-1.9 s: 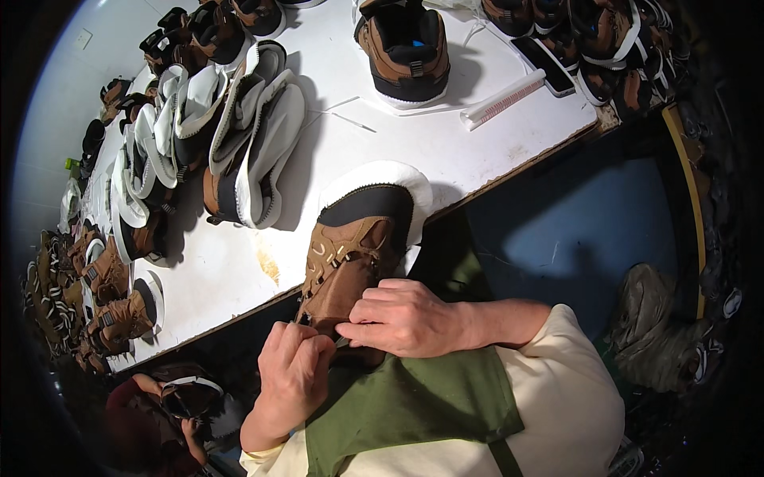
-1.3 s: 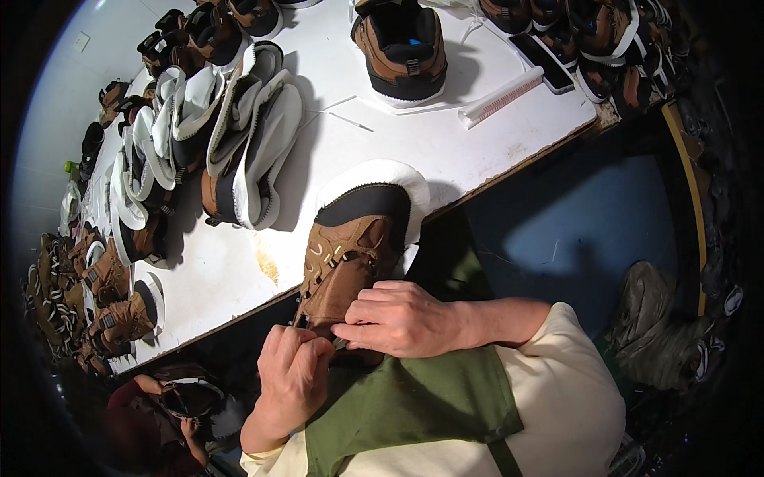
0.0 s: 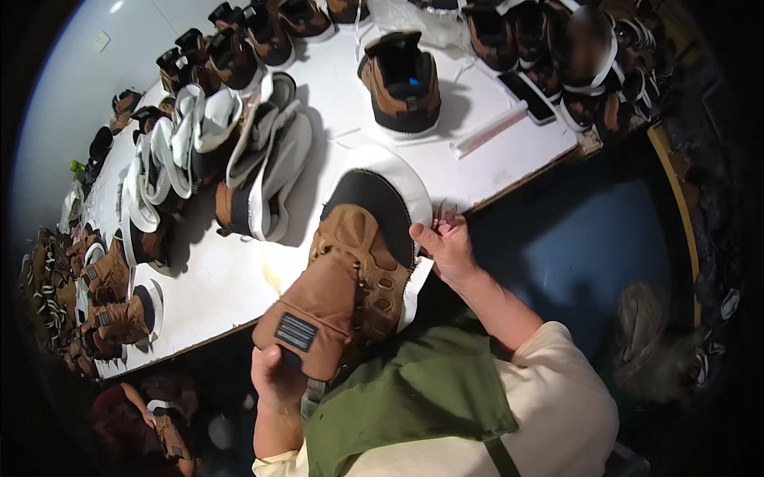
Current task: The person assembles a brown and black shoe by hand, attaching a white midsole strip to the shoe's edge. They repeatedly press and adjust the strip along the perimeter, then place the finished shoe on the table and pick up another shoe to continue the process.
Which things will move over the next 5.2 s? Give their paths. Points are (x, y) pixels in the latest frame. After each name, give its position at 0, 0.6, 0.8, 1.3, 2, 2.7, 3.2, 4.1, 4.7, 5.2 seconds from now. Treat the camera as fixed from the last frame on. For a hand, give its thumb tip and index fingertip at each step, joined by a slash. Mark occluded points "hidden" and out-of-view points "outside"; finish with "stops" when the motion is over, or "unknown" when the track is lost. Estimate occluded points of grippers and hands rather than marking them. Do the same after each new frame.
brown and black shoe upper with white strip: (352, 272) (366, 220) (376, 221) (369, 219) (379, 215) (389, 218) (383, 218) (358, 231) (361, 215) (368, 193)
small metal thread snips: (444, 219) (453, 236) (455, 248) (465, 241) (477, 230) (479, 229) (483, 204) (475, 203) (480, 256) (481, 267)
left hand: (285, 352)/(299, 317) (271, 276)/(293, 250) (286, 264)/(309, 241) (294, 265)/(316, 241) (305, 262)/(328, 238) (317, 254)/(339, 234) (305, 256)/(342, 240) (316, 261)/(342, 237) (315, 267)/(344, 230) (327, 286)/(347, 244)
right hand: (404, 230)/(405, 222) (418, 250)/(426, 220) (424, 252)/(442, 244) (426, 237)/(445, 252) (439, 234)/(449, 239) (444, 232)/(462, 245) (455, 208)/(445, 200) (450, 206)/(437, 194) (434, 256)/(447, 260) (434, 284)/(447, 272)

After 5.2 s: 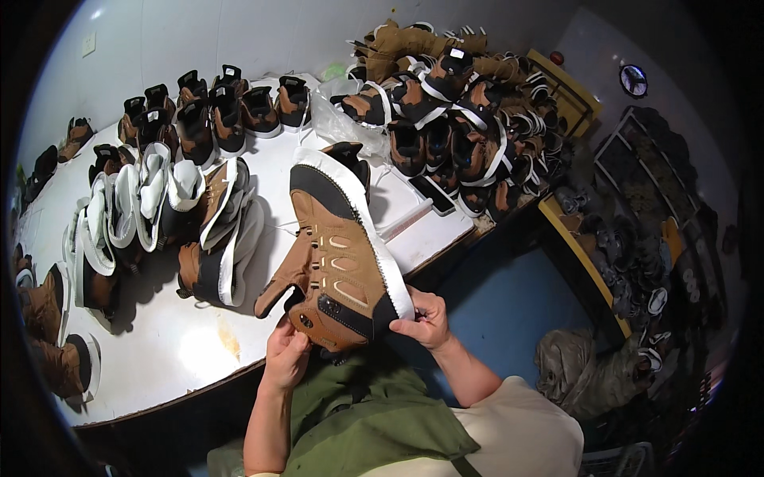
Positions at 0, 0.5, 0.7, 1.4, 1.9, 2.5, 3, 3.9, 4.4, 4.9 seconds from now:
brown and black shoe upper with white strip: (340, 256) (351, 270) (354, 278) (334, 268) (322, 271) (328, 201) stops
brown and black shoe upper with white strip: (346, 161) (346, 161) (346, 161) (346, 161) (350, 183) (369, 180) (383, 182) stops
brown and black shoe upper with white strip: (221, 262) (221, 262) (221, 262) (221, 262) (221, 262) (221, 262) (221, 262) (247, 283) (300, 300) (287, 296)
brown and black shoe upper with white strip: (223, 203) (223, 203) (223, 203) (223, 203) (223, 203) (223, 203) (223, 203) (229, 203) (232, 216) (232, 216)
small metal thread snips: (419, 306) (421, 314) (418, 294) hidden hidden hidden hidden hidden (349, 290) (340, 311)
left hand: (300, 337)/(309, 307) (297, 306)/(314, 284) (296, 293)/(319, 280) (326, 327)/(303, 308) (320, 351)/(319, 331) (328, 235)/(326, 225) (416, 315)/(427, 268) (239, 229)/(234, 209) (256, 283)/(254, 276) (318, 321)/(311, 315)
right hand: (387, 325)/(393, 317) (391, 312)/(402, 317) (392, 285)/(398, 299) (371, 270)/(370, 279) (372, 208)/(376, 195) (388, 201)/(387, 185) (297, 268)/(293, 263) (253, 261)/(257, 260) (333, 307)/(331, 302) (328, 326)/(335, 322)

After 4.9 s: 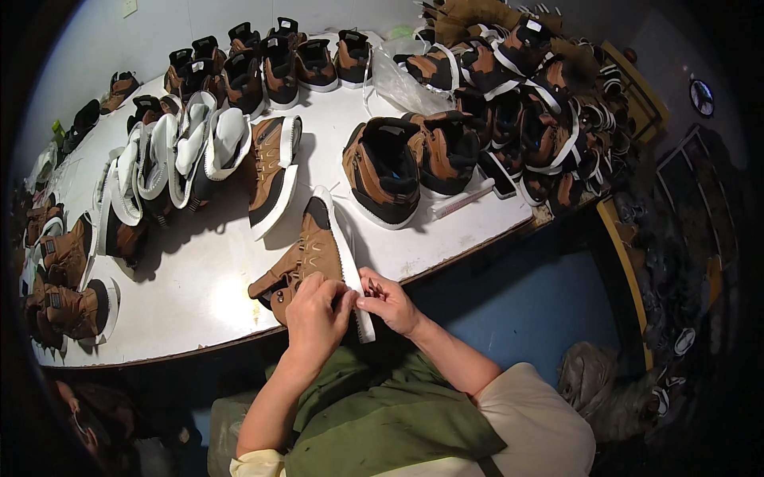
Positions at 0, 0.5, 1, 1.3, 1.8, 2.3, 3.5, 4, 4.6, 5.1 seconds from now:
brown and black shoe upper with white strip: (318, 265) (323, 274) (316, 281) (318, 273) (307, 266) (323, 268) (311, 265) (305, 253) stops
small metal thread snips: (374, 289) (378, 291) (375, 280) (386, 272) (394, 270) (402, 269) (399, 269) (403, 278) (401, 291) (399, 294)
left hand: (347, 297)/(340, 290) (276, 294)/(277, 303) (295, 343)/(294, 330) (318, 336)/(312, 338) (304, 338)/(299, 315) (327, 355)/(323, 327) (320, 343)/(312, 314) (288, 336)/(277, 329) (309, 310)/(300, 302) (310, 307)/(304, 300)
right hand: (358, 303)/(365, 300) (360, 300)/(368, 304) (356, 289)/(360, 291) (359, 293)/(368, 288) (370, 313)/(381, 305) (372, 286)/(376, 264) (361, 280)/(367, 265) (366, 281)/(373, 268) (359, 296)/(368, 278) (359, 298)/(367, 282)

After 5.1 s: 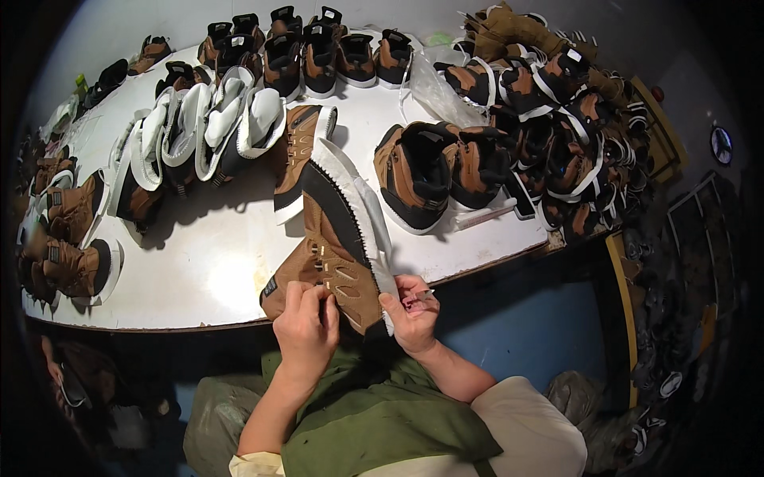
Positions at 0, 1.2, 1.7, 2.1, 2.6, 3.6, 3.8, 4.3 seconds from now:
brown and black shoe upper with white strip: (338, 248) (338, 286) (340, 285) (348, 278) (364, 286) (355, 263) (316, 212) (251, 212)
small metal thread snips: (418, 298) (404, 273) (403, 267) (420, 257) (412, 232) hidden hidden hidden
left hand: (328, 300)/(324, 292) (298, 273)/(293, 266) (320, 290)/(317, 265) (328, 286)/(327, 257) (342, 298)/(344, 265) (333, 274)/(322, 241) (301, 222)/(287, 201) (285, 232)/(263, 213)
right hand: (378, 297)/(388, 283) (375, 287)/(372, 278) (378, 285)/(376, 275) (388, 272)/(390, 257) (383, 238)/(386, 245) (358, 217)/(357, 226) (330, 160)/(334, 165) (228, 249)/(217, 238)

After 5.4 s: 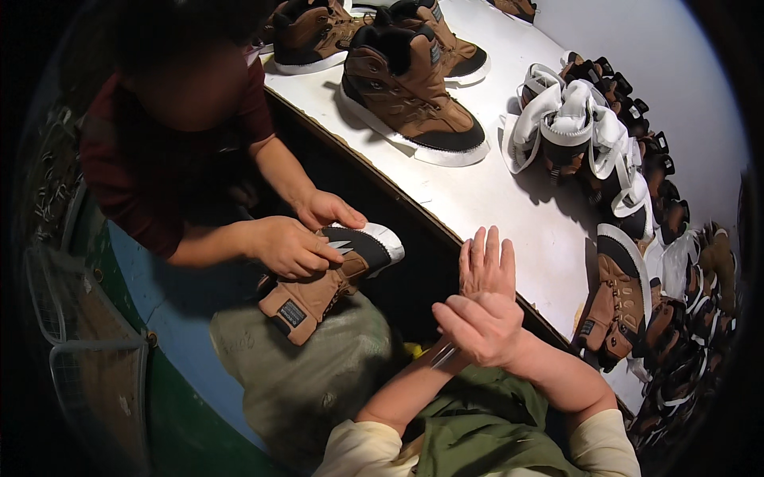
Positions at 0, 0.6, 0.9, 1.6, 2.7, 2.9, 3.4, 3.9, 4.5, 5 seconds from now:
brown and black shoe upper with white strip: (331, 277) (331, 277) (331, 277) (331, 277) (520, 340) (543, 338) (548, 321) (553, 302) stops
small metal thread snips: (444, 354) (516, 284) (512, 290) (434, 276) (597, 277) (599, 283) (599, 282) (592, 277) stops
left hand: (507, 269)/(503, 241) (509, 310)/(510, 282) (506, 313)/(510, 285) (365, 335)/(360, 324) (443, 417)/(395, 377) (475, 422)/(445, 376) (472, 405)/(429, 359) (486, 406)/(459, 358) (480, 410)/(456, 358) (487, 408)/(463, 365)
right hand: (446, 318)/(444, 303) (518, 263)/(519, 248) (515, 269)/(515, 254) (423, 277)/(429, 260) (583, 273)/(581, 278) (582, 282)/(583, 281) (583, 277)/(581, 285) (577, 271)/(575, 280) stops

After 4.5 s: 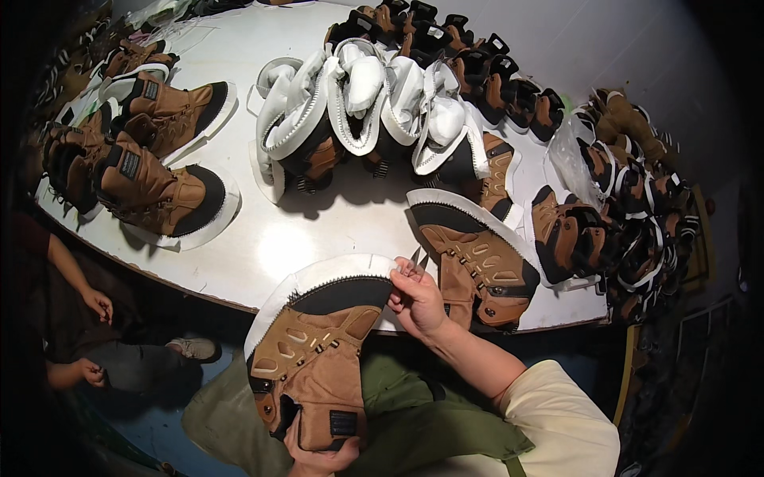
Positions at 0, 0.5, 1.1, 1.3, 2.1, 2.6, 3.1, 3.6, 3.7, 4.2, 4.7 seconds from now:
small metal thread snips: (417, 264) (416, 264) (416, 264) (409, 263) (376, 296) (373, 296) (366, 292) (368, 291) (368, 291) (365, 292) (371, 284)
left hand: (358, 438)/(303, 405) (358, 438)/(318, 405) (362, 438)/(318, 402) (352, 433)/(315, 402) (357, 430)/(321, 401) stops
right hand: (391, 270)/(396, 276) (394, 269)/(398, 274) (393, 269)/(391, 271) (399, 270)/(396, 251) (393, 306)/(383, 283) (398, 300)/(381, 283) (396, 293)/(380, 280) (396, 291)/(387, 282) (396, 290)/(387, 282) (392, 290)/(386, 283) (387, 286)/(373, 268)

